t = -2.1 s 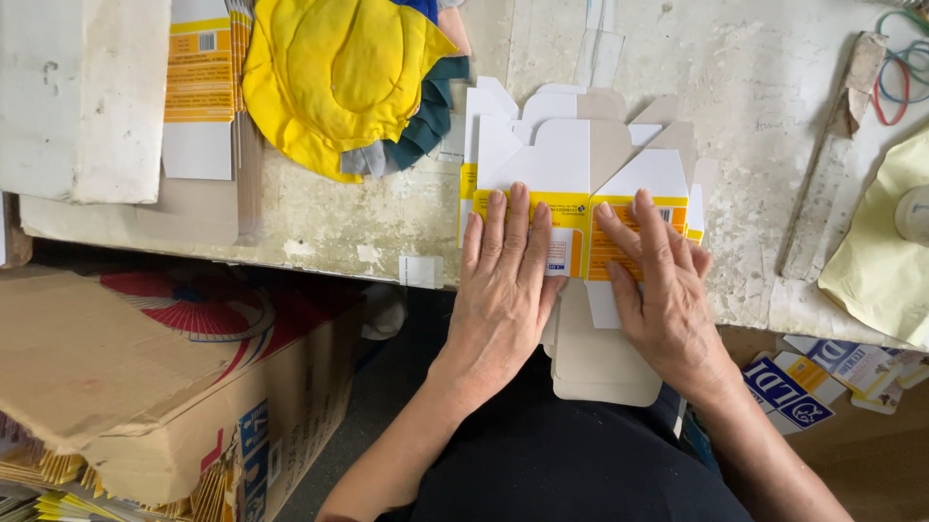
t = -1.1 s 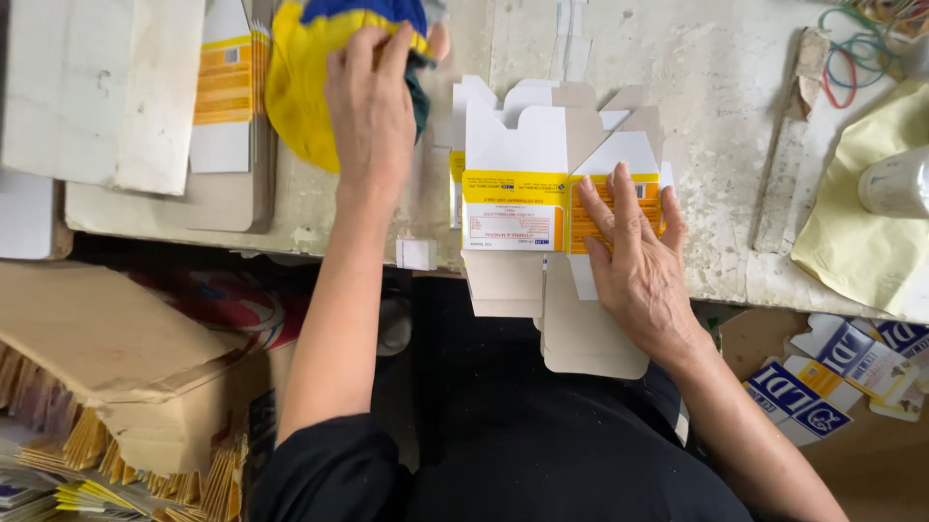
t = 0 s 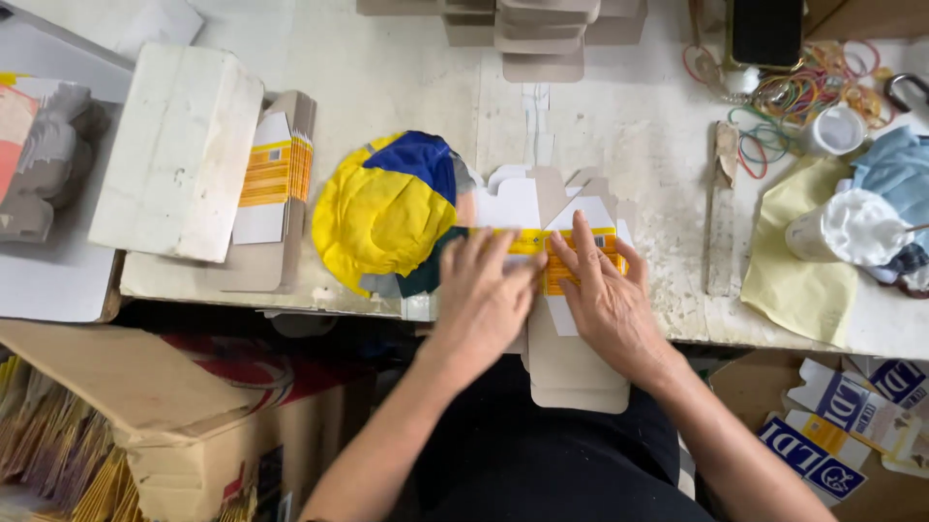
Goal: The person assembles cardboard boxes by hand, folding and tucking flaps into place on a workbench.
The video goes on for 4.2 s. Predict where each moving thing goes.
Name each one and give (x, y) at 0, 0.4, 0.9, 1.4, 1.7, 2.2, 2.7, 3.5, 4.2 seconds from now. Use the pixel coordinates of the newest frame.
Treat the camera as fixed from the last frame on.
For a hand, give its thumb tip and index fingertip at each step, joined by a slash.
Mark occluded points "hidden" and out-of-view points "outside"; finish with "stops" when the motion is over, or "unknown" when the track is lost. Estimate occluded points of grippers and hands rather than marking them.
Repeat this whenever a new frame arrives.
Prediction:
yellow and white carton blank: hidden hidden (519, 259) (540, 276) (561, 266) (561, 273) (560, 273) (577, 270) (558, 273)
left hand: (523, 282)/(532, 249) (548, 292)/(542, 250) (532, 292)/(529, 277) (462, 310)/(471, 303) (497, 284)/(488, 225) (525, 293)/(505, 243) (525, 292)/(504, 243) (532, 296)/(517, 244) (519, 292)/(500, 242)
right hand: (572, 279)/(569, 226) outside (617, 347)/(602, 266) (544, 303)/(565, 231) (562, 297)/(602, 218) (581, 266)/(577, 216) (593, 290)/(557, 260) (912, 309)/(895, 256) (573, 270)/(552, 244)

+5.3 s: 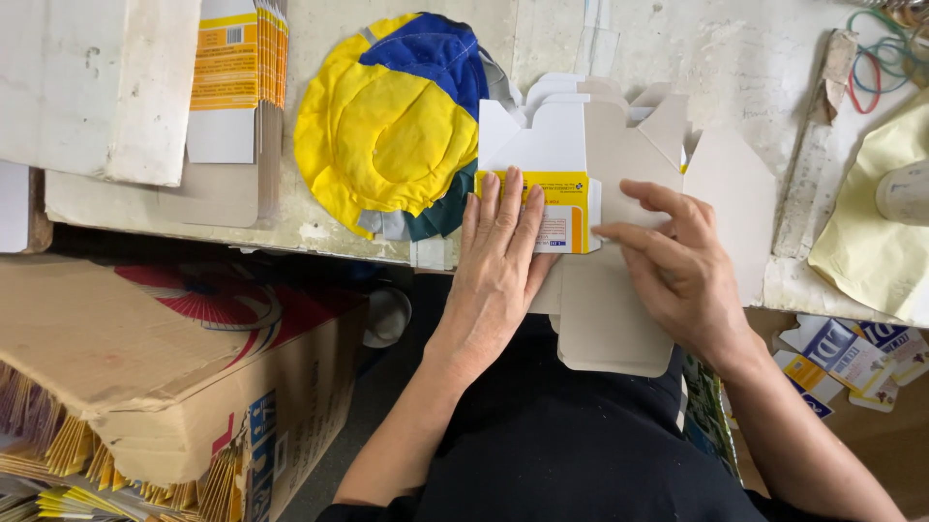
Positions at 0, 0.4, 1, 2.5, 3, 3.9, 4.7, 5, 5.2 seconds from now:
yellow and white carton blank: (598, 229) (602, 232) (583, 231) (566, 208) hidden hidden hidden hidden hidden
yellow and white carton blank: hidden hidden hidden hidden (555, 210) (589, 225) stops
left hand: (551, 253)/(534, 188) (549, 255)/(531, 190) (543, 260)/(527, 197) (555, 240)/(564, 206) (543, 255)/(538, 252) (532, 243)/(527, 177) (545, 249)/(532, 186) stops
right hand: (630, 254)/(601, 240) (735, 256)/(744, 221) (616, 235)/(688, 143) (769, 7)/outside (593, 249)/(608, 163) (611, 219)/(670, 127) (618, 206)/(618, 155) (611, 202)/(588, 179) (617, 210)/(588, 180)

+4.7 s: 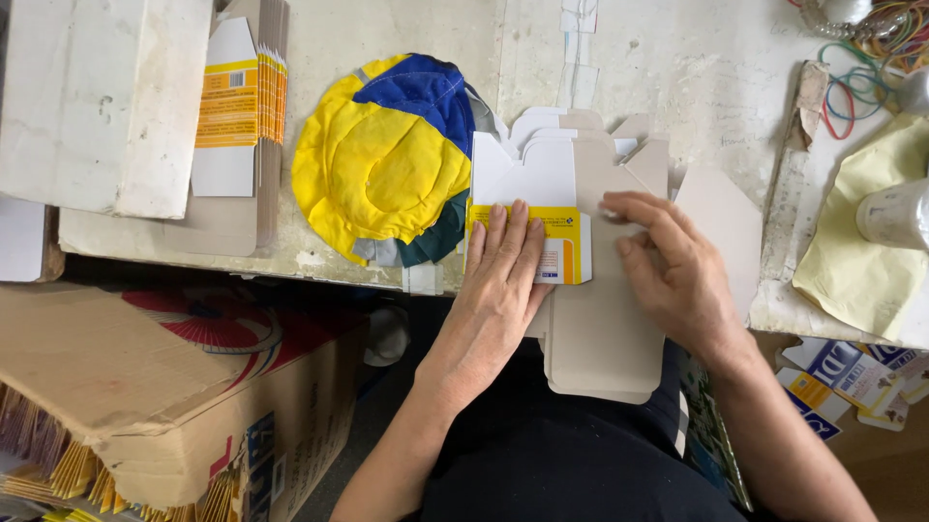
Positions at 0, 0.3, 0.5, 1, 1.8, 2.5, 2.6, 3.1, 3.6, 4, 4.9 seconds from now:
left hand: (549, 283)/(535, 222) (552, 285)/(538, 222) (552, 284)/(538, 221) (550, 285)/(536, 220) (550, 284)/(536, 221) (548, 286)/(538, 223) (548, 286)/(537, 223) (551, 286)/(537, 222) (549, 281)/(534, 209) (551, 287)/(543, 231) (548, 291)/(550, 236)
right hand: (620, 241)/(619, 193) (613, 238)/(590, 216) (620, 245)/(590, 217) (637, 254)/(591, 226) (645, 311)/(591, 290) (642, 257)/(591, 214) (635, 259)/(585, 215) (640, 303)/(589, 273) (655, 276)/(716, 194) (716, 277)/(787, 210) (604, 261)/(635, 189)

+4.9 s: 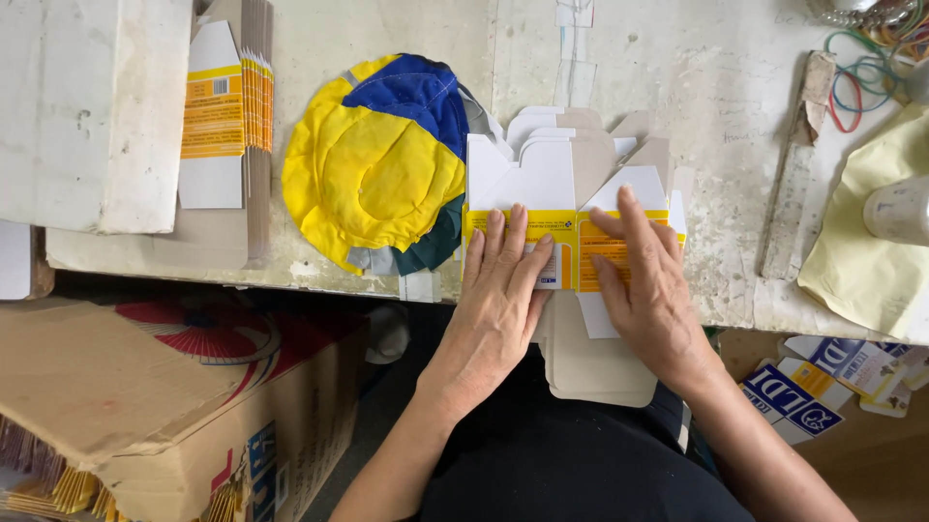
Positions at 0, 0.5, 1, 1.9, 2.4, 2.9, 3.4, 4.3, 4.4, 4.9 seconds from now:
yellow and blue cloth pad: (376, 162) (375, 165) (484, 257) (396, 290) (349, 195) stops
yellow and white carton blank: (578, 258) (574, 262) (594, 266) (580, 258) (578, 264) (567, 262) (589, 348) hidden hidden hidden
left hand: (544, 293)/(544, 238) (418, 182)/(432, 124) (573, 266)/(576, 220) (470, 297)/(479, 260) (585, 293)/(579, 248) (583, 291)/(574, 249) (572, 286)/(564, 243) (510, 292)/(496, 215) (514, 282)/(508, 219) (521, 290)/(521, 233)
right hand: (600, 261)/(628, 189) (597, 257)/(634, 187) (603, 257)/(622, 191) (602, 254)/(641, 188) (628, 152)/(673, 30) unknown

